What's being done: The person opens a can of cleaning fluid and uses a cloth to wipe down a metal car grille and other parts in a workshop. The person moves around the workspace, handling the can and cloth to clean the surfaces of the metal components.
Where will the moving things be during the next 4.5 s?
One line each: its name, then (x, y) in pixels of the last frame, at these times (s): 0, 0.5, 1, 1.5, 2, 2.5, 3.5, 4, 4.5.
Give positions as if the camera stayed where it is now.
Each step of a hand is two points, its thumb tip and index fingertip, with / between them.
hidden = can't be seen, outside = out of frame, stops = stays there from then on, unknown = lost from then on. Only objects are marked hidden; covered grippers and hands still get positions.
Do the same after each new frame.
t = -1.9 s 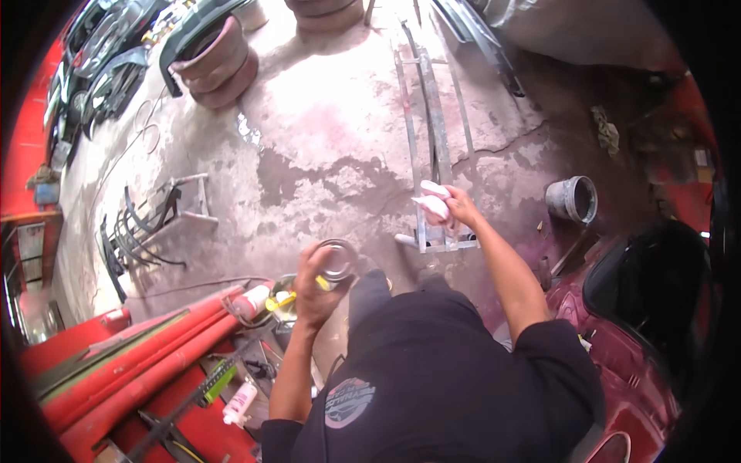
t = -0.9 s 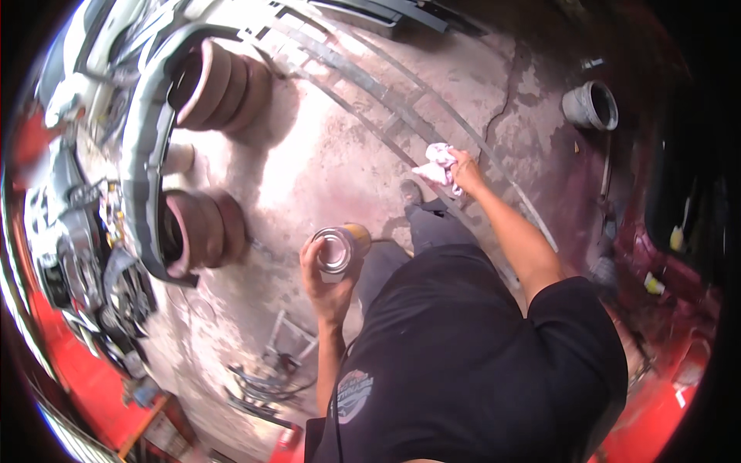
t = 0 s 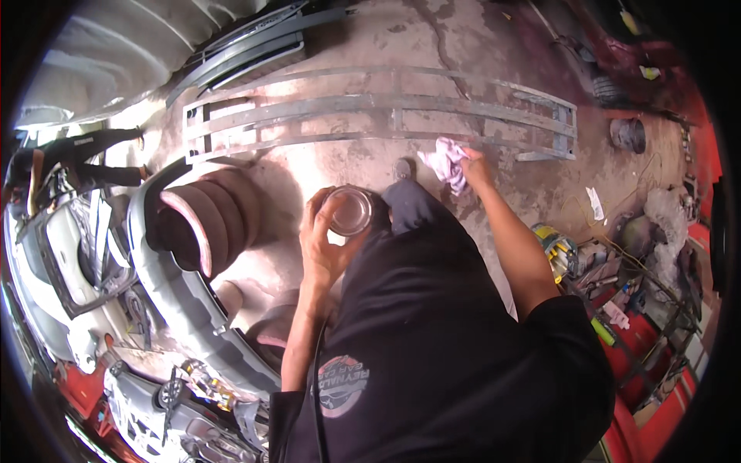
yellow and blue metal can: (350, 211) (335, 203) (330, 178) (270, 169) (245, 189) (257, 176) (219, 198) (207, 195) (197, 202)
pink cloth: (447, 164) (428, 131) (441, 104) (469, 116) (371, 104) (310, 111) (254, 82) (204, 136) (279, 113)
left hand: (366, 226)/(344, 193) (352, 219)/(327, 183) (345, 202)/(325, 158) (284, 191)/(269, 152) (258, 207)/(239, 177) (271, 194)/(249, 165) (234, 208)/(211, 191) (215, 203)/(203, 192) (209, 209)/(189, 199)
right hand: (465, 160)/(463, 149) (441, 127)/(439, 117) (457, 108)/(460, 98) (480, 121)/(484, 106) (368, 114)/(370, 99) (315, 101)/(323, 103) (257, 91)/(251, 81) (213, 133)/(207, 134) (284, 120)/(275, 115)

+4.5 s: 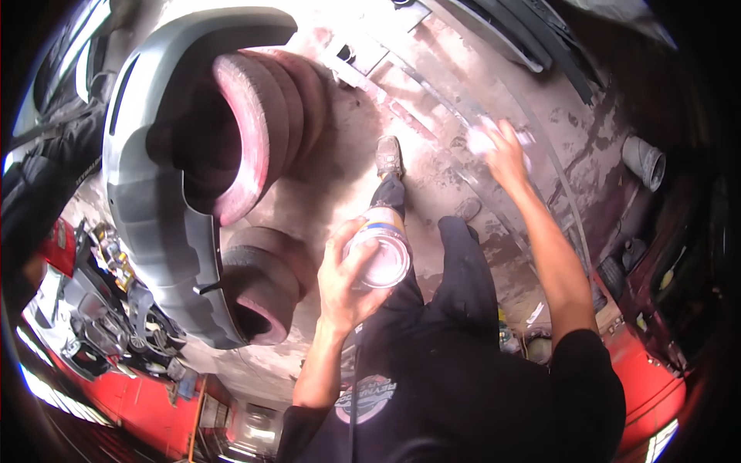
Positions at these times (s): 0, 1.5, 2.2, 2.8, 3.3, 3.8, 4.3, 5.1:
yellow and blue metal can: (380, 249) (550, 298) (557, 310) (587, 306) (585, 317) (583, 333) (581, 327) (590, 335)
pink cloth: (491, 138) (561, 274) (573, 219) (565, 243) (569, 279) (573, 284) (585, 274) (565, 295)
left hand: (399, 282)/(373, 240) (535, 312)/(565, 292) (538, 321)/(571, 307) (572, 315)/(598, 304) (572, 321)/(596, 317) (572, 337)/(592, 333) (569, 333)/(592, 327) (578, 340)/(600, 333)
right hand: (488, 154)/(483, 133) (561, 278)/(567, 274) (574, 225)/(581, 218) (565, 249)/(566, 243) (563, 291)/(569, 288) (568, 283)/(575, 280) (580, 280)/(587, 275) (560, 299)/(563, 295)

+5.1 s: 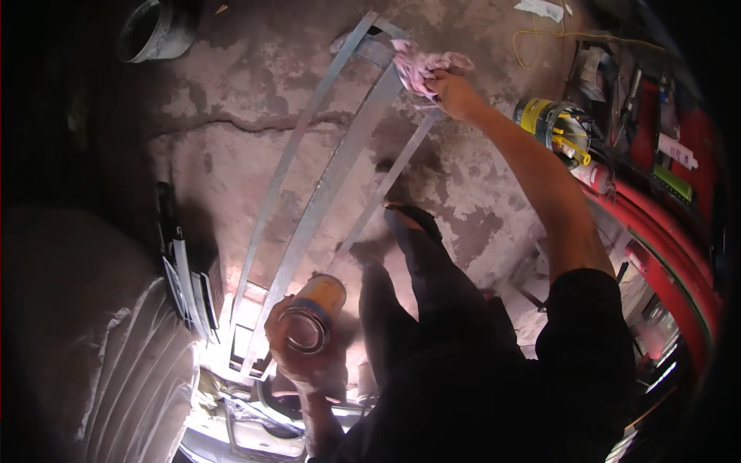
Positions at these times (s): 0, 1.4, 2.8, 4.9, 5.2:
yellow and blue metal can: (311, 315) (318, 352) (299, 398) (320, 411) (299, 400)
pink cloth: (424, 68) (422, 107) (319, 284) (459, 341) (371, 266)
left hand: (343, 324)/(284, 313) (342, 360)/(294, 358) (314, 400)/(285, 400) (326, 410)/(317, 413) (315, 398)/(290, 394)
right hand: (434, 82)/(425, 72) (439, 121)/(431, 99) (337, 274)/(332, 269) (470, 337)/(469, 327) (401, 266)/(386, 246)

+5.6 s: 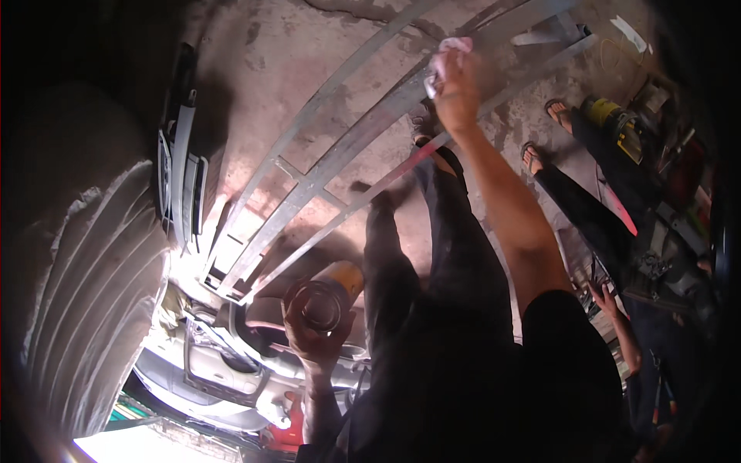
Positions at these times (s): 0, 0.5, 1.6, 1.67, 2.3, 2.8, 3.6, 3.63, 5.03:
yellow and blue metal can: (328, 299) (326, 259) (354, 189) (357, 184) (363, 219) (348, 291) (302, 341) (303, 340) (263, 348)
pink cloth: (447, 63) (349, 89) outside outside (579, 45) (430, 129) (374, 110) (369, 114) (205, 259)
left hand: (348, 313)/(305, 292) (350, 279)/(300, 249) (349, 217)/(313, 162) (360, 213)/(321, 157) (369, 245)/(335, 191) (371, 303)/(318, 286) (320, 349)/(282, 338) (321, 349)/(282, 338) (273, 350)/(256, 349)
right hand: (440, 77)/(446, 51) (354, 80)/(344, 64) (520, 10)/(524, 1) (508, 31)/(509, 14) (583, 65)/(587, 50) (435, 166)/(436, 137) (372, 135)/(372, 110) (364, 146)/(361, 124) (212, 258)/(207, 259)

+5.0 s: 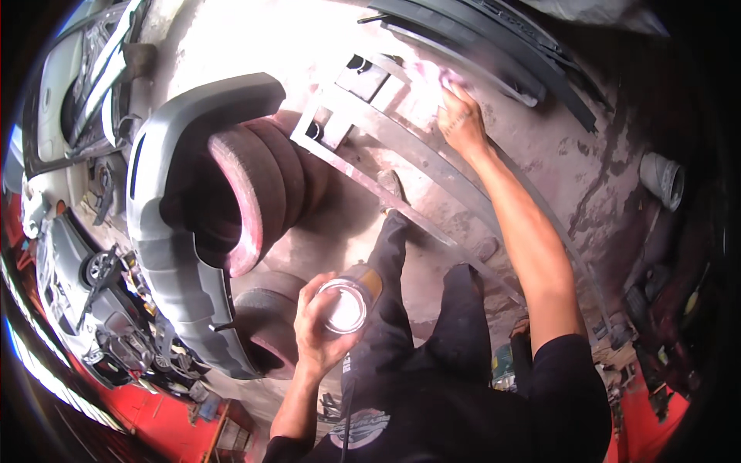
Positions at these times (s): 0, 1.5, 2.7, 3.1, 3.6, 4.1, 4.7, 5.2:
yellow and blue metal can: (350, 300) (290, 323) (523, 376) (516, 387) (535, 382) (573, 374) (589, 389) (583, 395)
pink cloth: (435, 81) (356, 159) (547, 270) (542, 312) (533, 305) (580, 322) (585, 328) (575, 333)
left hand: (367, 323)/(336, 289) (318, 339)/(267, 316) (511, 388)/(532, 371) (503, 396)/(526, 382) (521, 394)/(547, 374) (560, 381)/(585, 371) (577, 394)/(596, 388) (571, 400)/(592, 394)
right hand: (443, 103)/(437, 86) (391, 181)/(372, 171) (546, 309)/(551, 294) (521, 311)/(536, 305) (535, 320)/(543, 314) (576, 324)/(587, 323) (585, 334)/(590, 333) (577, 332)/(578, 334)

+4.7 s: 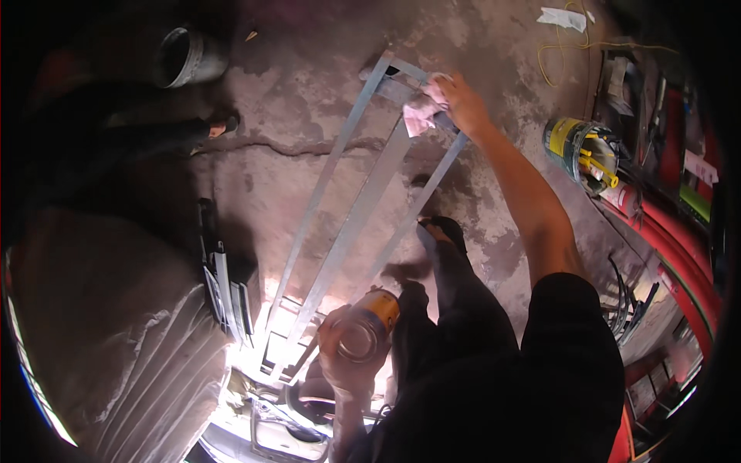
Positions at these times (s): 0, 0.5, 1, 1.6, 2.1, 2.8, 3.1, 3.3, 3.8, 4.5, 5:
yellow and blue metal can: (365, 328) (365, 349) (393, 361) (438, 344) (365, 392) (329, 420) (354, 423) (356, 411) (312, 407) (346, 405) (351, 412)
pink cloth: (425, 108) (445, 123) (598, 19) hidden hidden hidden hidden hidden hidden hidden hidden
left hand: (389, 337)/(349, 322) (384, 359)/(348, 346) (407, 371)/(393, 354) (454, 348)/(431, 343) (387, 387)/(348, 393) (340, 416)/(317, 419) (361, 419)/(341, 424) (362, 410)/(341, 415) (322, 409)/(305, 409) (353, 407)/(340, 405) (356, 414)/(344, 415)
right hand: (442, 97)/(440, 76) (440, 122)/(447, 109) (501, 311)/(505, 305) unknown

